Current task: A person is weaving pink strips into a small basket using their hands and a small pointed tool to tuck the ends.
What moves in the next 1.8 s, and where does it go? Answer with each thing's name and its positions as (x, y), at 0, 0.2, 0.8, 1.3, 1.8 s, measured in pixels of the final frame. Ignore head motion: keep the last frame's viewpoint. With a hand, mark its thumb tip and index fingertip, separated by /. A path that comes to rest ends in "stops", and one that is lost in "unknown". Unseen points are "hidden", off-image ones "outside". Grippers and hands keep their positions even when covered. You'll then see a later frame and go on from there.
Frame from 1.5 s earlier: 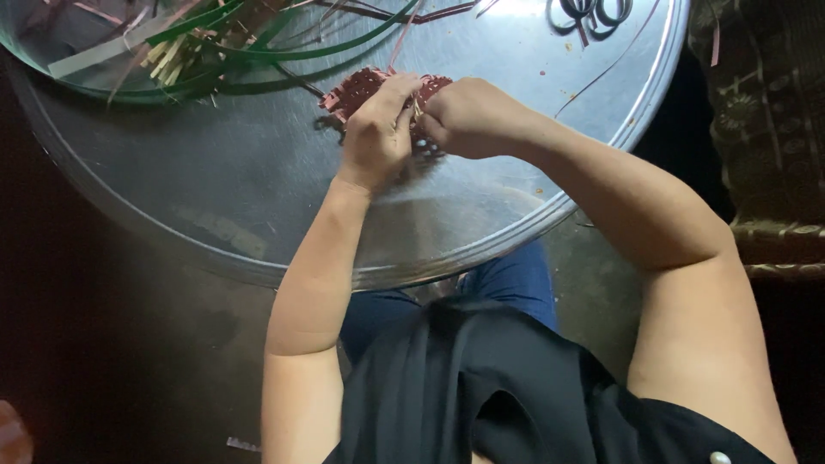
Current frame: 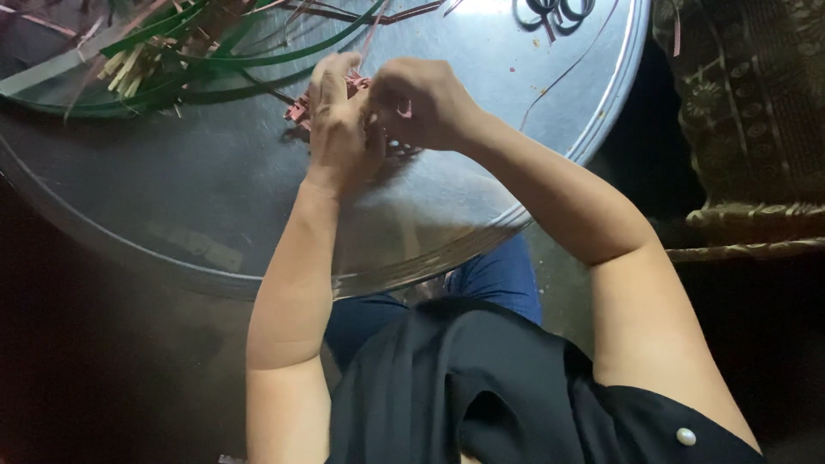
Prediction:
small pink woven basket: (361, 113) (369, 117) (394, 120) (404, 145) (408, 149)
left hand: (380, 105)/(383, 89) (370, 119)/(380, 94) (381, 115)/(376, 77) (401, 122)/(374, 83) (401, 124)/(365, 83)
right hand: (378, 97)/(379, 101) (360, 74)/(379, 71) (379, 44)/(392, 48) (372, 80)/(388, 84) (371, 67)/(385, 74)

